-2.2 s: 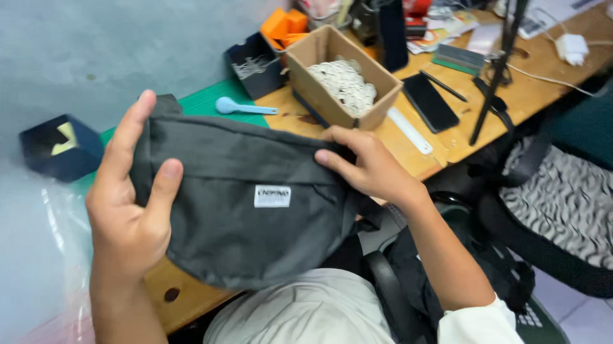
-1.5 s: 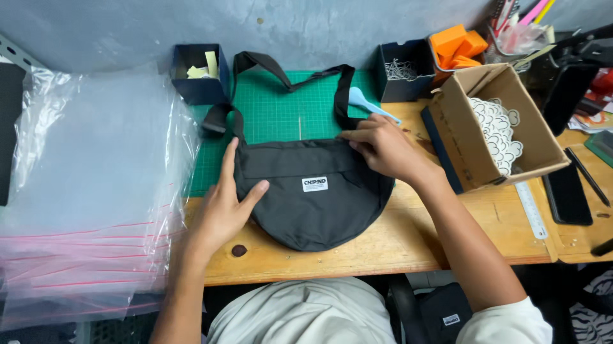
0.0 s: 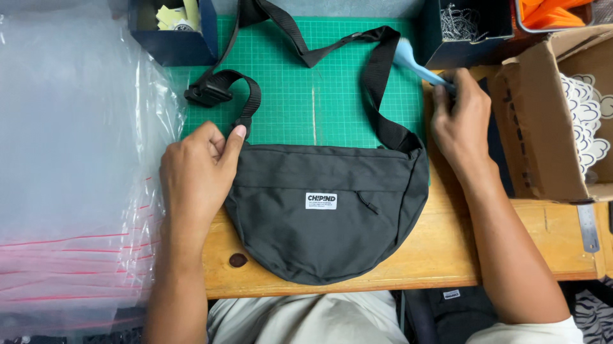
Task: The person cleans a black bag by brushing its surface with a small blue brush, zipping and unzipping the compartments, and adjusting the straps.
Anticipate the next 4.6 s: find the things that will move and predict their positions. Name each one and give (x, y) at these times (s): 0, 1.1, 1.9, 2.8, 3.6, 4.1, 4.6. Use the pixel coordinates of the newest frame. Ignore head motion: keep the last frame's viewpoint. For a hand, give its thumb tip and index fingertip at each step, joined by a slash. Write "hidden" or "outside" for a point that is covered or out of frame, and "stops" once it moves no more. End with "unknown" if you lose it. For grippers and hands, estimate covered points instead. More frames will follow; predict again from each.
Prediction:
small blue brush: (421, 69) (253, 176) (270, 171) (407, 175) (415, 167) (443, 145) (426, 112)
left hand: (240, 129)/(222, 158) (235, 136)/(232, 144) (239, 128)/(231, 147) (238, 133)/(219, 139) (266, 158)/(234, 105) (268, 156)/(250, 99) (287, 165)/(292, 179)
right hand: (439, 89)/(438, 82) (303, 155)/(296, 157) (301, 149)/(299, 151) (458, 127)/(442, 128) (409, 139)/(406, 146) (457, 114)/(440, 118) (443, 87)/(448, 95)

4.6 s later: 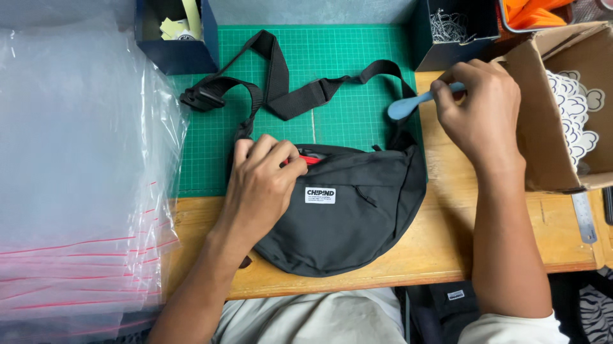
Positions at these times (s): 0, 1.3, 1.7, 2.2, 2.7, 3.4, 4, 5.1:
black sling bag: (324, 203) (324, 200) (333, 198) (325, 200) (323, 178) (330, 191) (330, 189) (329, 198)
small blue brush: (423, 97) (315, 132) (267, 222) (288, 173) (289, 128) (275, 195) (270, 179) (306, 177)
left hand: (291, 163)/(297, 176) (236, 135)/(231, 153) (231, 132)/(234, 147) (227, 125)/(228, 142) (241, 209)/(245, 225) (236, 209)/(249, 226) (241, 211)/(246, 230) (269, 218)/(251, 241)
right hand: (438, 85)/(443, 92) (328, 124)/(326, 124) (271, 210)/(280, 220) (307, 165)/(302, 169) (308, 126)/(300, 123) (282, 182)/(287, 189) (277, 174)/(279, 177) (316, 167)/(314, 170)

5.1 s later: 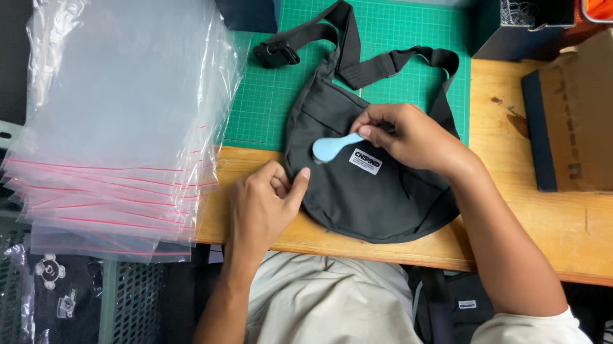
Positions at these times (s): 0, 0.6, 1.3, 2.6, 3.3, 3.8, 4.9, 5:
black sling bag: (367, 164) (364, 161) (368, 167) (337, 156) (336, 158) (334, 157) (335, 153) (333, 151)
small blue brush: (347, 140) (359, 149) (381, 170) (436, 151) (382, 163) (386, 157) (450, 212) (458, 162)
left hand: (305, 174)/(285, 193) (285, 164)/(263, 195) (311, 168)/(293, 130) (363, 176)/(380, 138) (368, 121)/(366, 118) (365, 115)/(362, 118) (376, 159)/(360, 147) (376, 160)/(360, 147)
right hand: (359, 132)/(356, 135) (375, 138)/(366, 145) (396, 157)/(385, 163) (456, 154)/(448, 153) (395, 164)/(392, 164) (404, 160)/(399, 157) (462, 203)/(451, 208) (479, 160)/(469, 166)

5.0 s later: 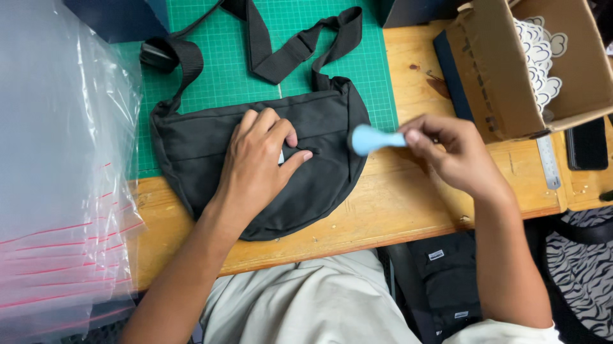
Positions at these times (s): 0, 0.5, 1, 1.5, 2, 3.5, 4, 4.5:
black sling bag: (263, 158) (267, 153) (271, 154) (269, 160) (274, 165) (269, 159) (294, 139) (288, 139)
small blue brush: (389, 140) (418, 44) (373, 86) (355, 105) (364, 94) (357, 85) (396, 63) (390, 57)
left hand: (310, 155)/(289, 147) (348, 187)/(334, 188) (348, 154)/(336, 135) (334, 130)/(327, 133) (328, 130)/(327, 140) (340, 137)/(320, 116) (373, 181)/(335, 179) (350, 155)/(325, 170)
right hand: (407, 134)/(400, 142) (432, 53)/(428, 64) (378, 99)/(381, 116) (348, 131)/(344, 110) (360, 108)/(361, 109) (335, 124)/(361, 118) (362, 83)/(387, 100) (364, 80)/(384, 95)

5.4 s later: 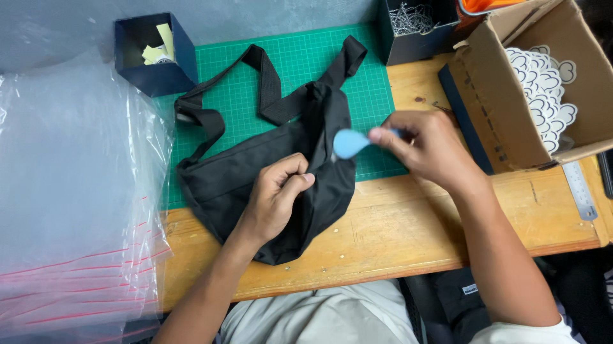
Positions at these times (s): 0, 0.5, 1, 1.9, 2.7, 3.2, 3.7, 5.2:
black sling bag: (278, 182) (287, 183) (297, 190) (279, 175) (269, 176) (270, 176) (264, 168) (277, 143)
small blue brush: (367, 140) (383, 128) (398, 91) (360, 162) (352, 183) (369, 110) (366, 116) (363, 112)
left hand: (311, 172)/(299, 189) (304, 186)/(290, 195) (295, 201)/(279, 208) (274, 165)/(280, 175) (271, 148)/(286, 148) (285, 154)/(280, 175) (277, 144)/(274, 164) (296, 149)/(295, 160)
right hand: (371, 131)/(382, 141) (387, 119)/(388, 137) (409, 86)/(403, 112) (372, 150)/(373, 175) (360, 175)/(356, 191) (386, 112)/(375, 125) (385, 118)/(366, 137) (372, 119)/(368, 141)

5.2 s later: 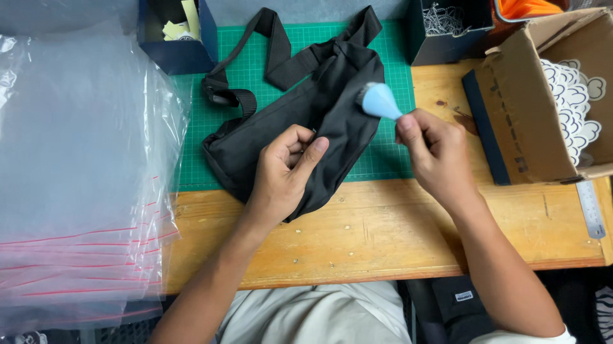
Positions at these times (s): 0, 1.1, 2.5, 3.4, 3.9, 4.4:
black sling bag: (302, 134) (348, 125) (341, 114) (350, 115) (349, 117) (356, 119)
small blue brush: (392, 110) (437, 78) (451, 107) (417, 117) (399, 143) (382, 164)
left hand: (321, 142)/(318, 153) (349, 208)/(343, 194) (318, 145)/(315, 156) (310, 151)/(316, 154) (313, 147)/(317, 153) (323, 149)/(334, 151)
right hand: (401, 118)/(393, 140) (419, 103)/(420, 119) (452, 109)/(459, 119) (405, 129)/(408, 114) (404, 167)/(403, 145) (386, 158)/(400, 171)

